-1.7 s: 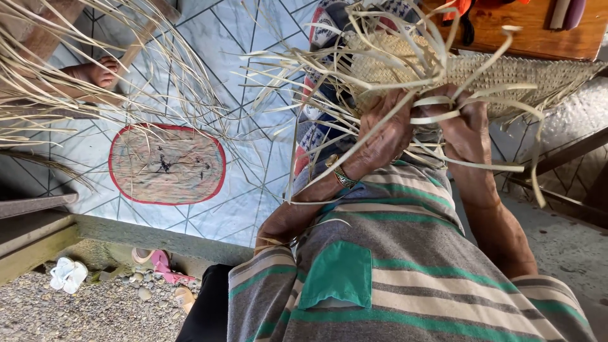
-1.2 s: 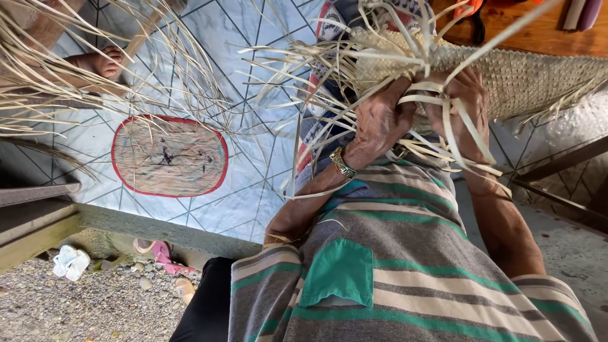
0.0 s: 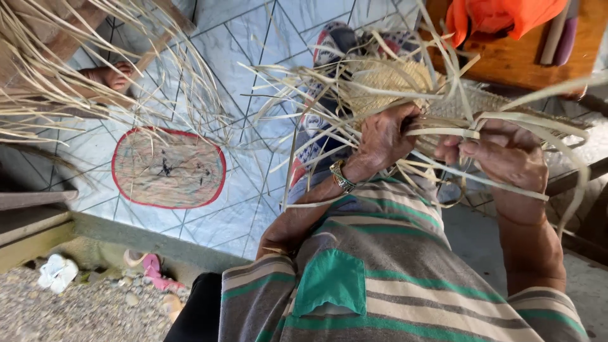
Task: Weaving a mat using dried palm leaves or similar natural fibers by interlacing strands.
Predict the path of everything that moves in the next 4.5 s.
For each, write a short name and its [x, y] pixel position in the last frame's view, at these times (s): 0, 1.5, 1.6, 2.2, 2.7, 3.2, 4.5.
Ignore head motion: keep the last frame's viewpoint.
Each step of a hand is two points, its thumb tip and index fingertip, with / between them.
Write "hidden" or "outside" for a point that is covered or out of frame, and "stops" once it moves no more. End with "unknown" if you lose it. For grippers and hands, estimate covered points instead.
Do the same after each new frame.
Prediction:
partly woven palm leaf mat: [427, 100] [417, 87] [419, 86] [415, 91] [394, 150] [393, 161] [394, 147]
left hand: [411, 138]/[413, 125] [336, 35]/[335, 34] [329, 40]/[329, 42] [329, 42]/[324, 52] [332, 98]/[323, 101] [343, 97]/[336, 83] [346, 92]/[341, 71]

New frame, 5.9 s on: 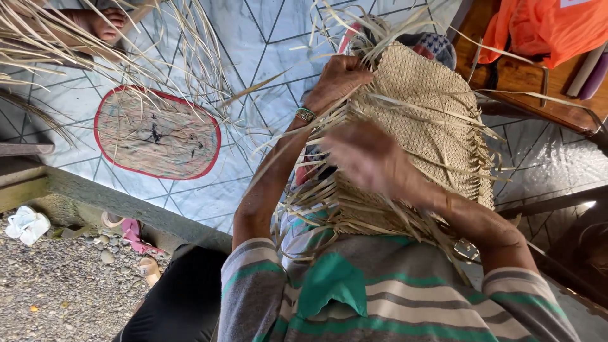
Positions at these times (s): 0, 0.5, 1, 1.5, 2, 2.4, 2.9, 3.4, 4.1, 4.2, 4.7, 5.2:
partly woven palm leaf mat: [413, 147] [416, 153] [418, 154] [415, 150] [416, 150] [414, 153] [404, 162] [396, 167] [394, 157] [394, 152] [405, 148] [410, 148]
left hand: [369, 81]/[367, 80] [344, 96]/[346, 95] [326, 110]/[325, 111] [288, 150]/[290, 153] [296, 146]/[295, 141] [356, 85]/[345, 85] [371, 66]/[378, 59] [362, 38]/[369, 29] outside outside [350, 77]/[350, 81] [346, 91]/[348, 94]
right hand: [331, 158]/[323, 140] [363, 113]/[363, 90] [362, 110]/[360, 91] [391, 93]/[384, 82] [389, 92]/[385, 81] [399, 70]/[392, 57] [398, 50]/[406, 51] [378, 62]/[382, 62] [385, 49]/[388, 40] [392, 44]/[395, 41] [389, 57]/[386, 44] [377, 75]/[382, 49]

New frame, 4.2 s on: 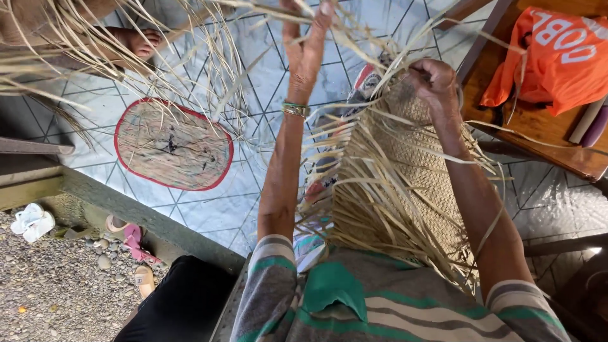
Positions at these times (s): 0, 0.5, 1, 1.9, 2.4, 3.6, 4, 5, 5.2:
partly woven palm leaf mat: [401, 173] [412, 170] stops
left hand: [328, 15]/outside [363, 100]/[364, 104] [359, 113]/[360, 115] [359, 112]/[357, 116] [359, 112]/[360, 113] [363, 110]/[362, 111] [364, 112]/[366, 113] [371, 109]/[373, 105] [371, 110]/[370, 110]
right hand: [404, 74]/[407, 71] [401, 85]/[399, 73] [389, 100]/[395, 78] [393, 94]/[391, 85] [364, 109]/[365, 104] [478, 198]/[425, 175] unknown

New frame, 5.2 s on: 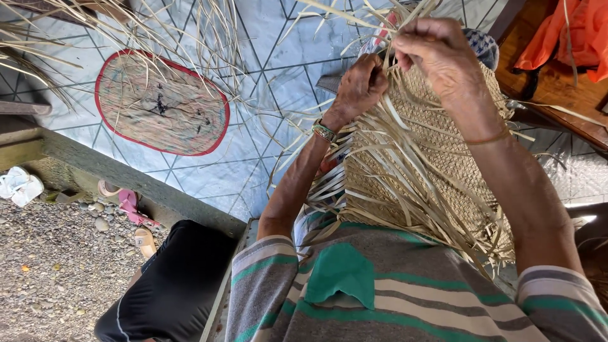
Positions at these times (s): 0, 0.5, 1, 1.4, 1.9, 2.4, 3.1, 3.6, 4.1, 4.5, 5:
left hand: [380, 75]/[379, 75] [383, 67]/[387, 65] [383, 66]/[381, 70] [384, 73]/[386, 70] [383, 64]/[389, 62] [387, 65]/[395, 51] [385, 66]/[390, 64] [385, 65]/[388, 66] [391, 63]/[392, 54] [390, 71]/[393, 63] [386, 68]/[395, 55]
right hand: [394, 45]/[396, 48] [391, 75]/[406, 70] [394, 74]/[407, 83] [397, 60]/[397, 61] [395, 63]/[410, 71] [398, 76]/[414, 86] [404, 56]/[407, 53] [403, 79]/[420, 87] [423, 74]/[422, 67] [405, 61]/[406, 50] [400, 63]/[415, 65]

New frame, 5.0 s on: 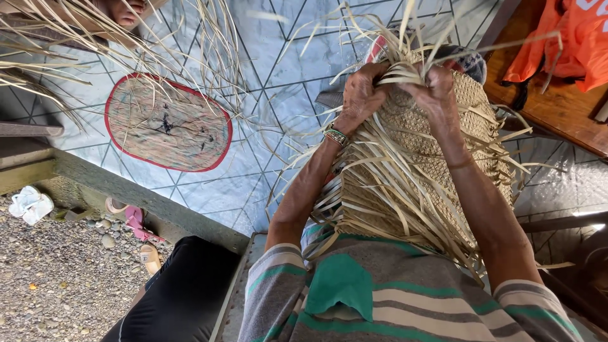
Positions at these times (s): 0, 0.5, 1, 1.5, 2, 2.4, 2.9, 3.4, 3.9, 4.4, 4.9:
left hand: [384, 84]/[393, 71] [388, 84]/[385, 83] [386, 83]/[386, 78] [399, 81]/[394, 73] [391, 75]/[386, 73] [401, 71]/[383, 80] [370, 87]/[364, 90] [370, 80]/[362, 80] [372, 83]/[369, 90] [370, 84]/[377, 85] [369, 81]/[372, 83]
right hand: [398, 78]/[413, 80] [429, 88]/[437, 92] [425, 83]/[455, 84] [424, 72]/[424, 67] [388, 90]/[398, 93] [354, 145]/[354, 137] [396, 97]/[391, 78] [381, 88]/[375, 82] [385, 83]/[377, 75] [378, 94]/[378, 93] [419, 112]/[410, 91]

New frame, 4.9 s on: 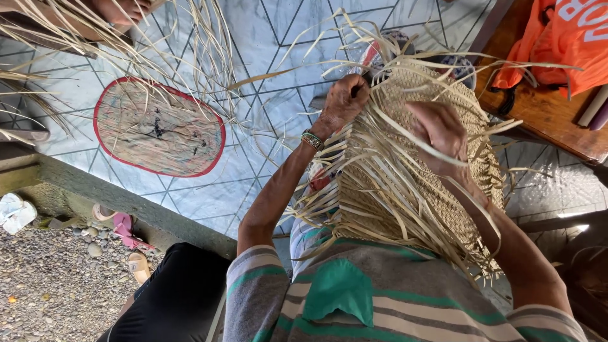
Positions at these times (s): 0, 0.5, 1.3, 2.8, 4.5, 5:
left hand: [365, 91]/[368, 93] [371, 88]/[371, 92] [365, 98]/[369, 94] [378, 89]/[378, 86] [377, 91]/[379, 85] [381, 89]/[385, 87]
right hand: [413, 122]/[404, 102] [382, 100]/[382, 98] [384, 85]/[387, 82] [391, 105]/[386, 102] [388, 98]/[390, 99] [393, 82]/[392, 76]

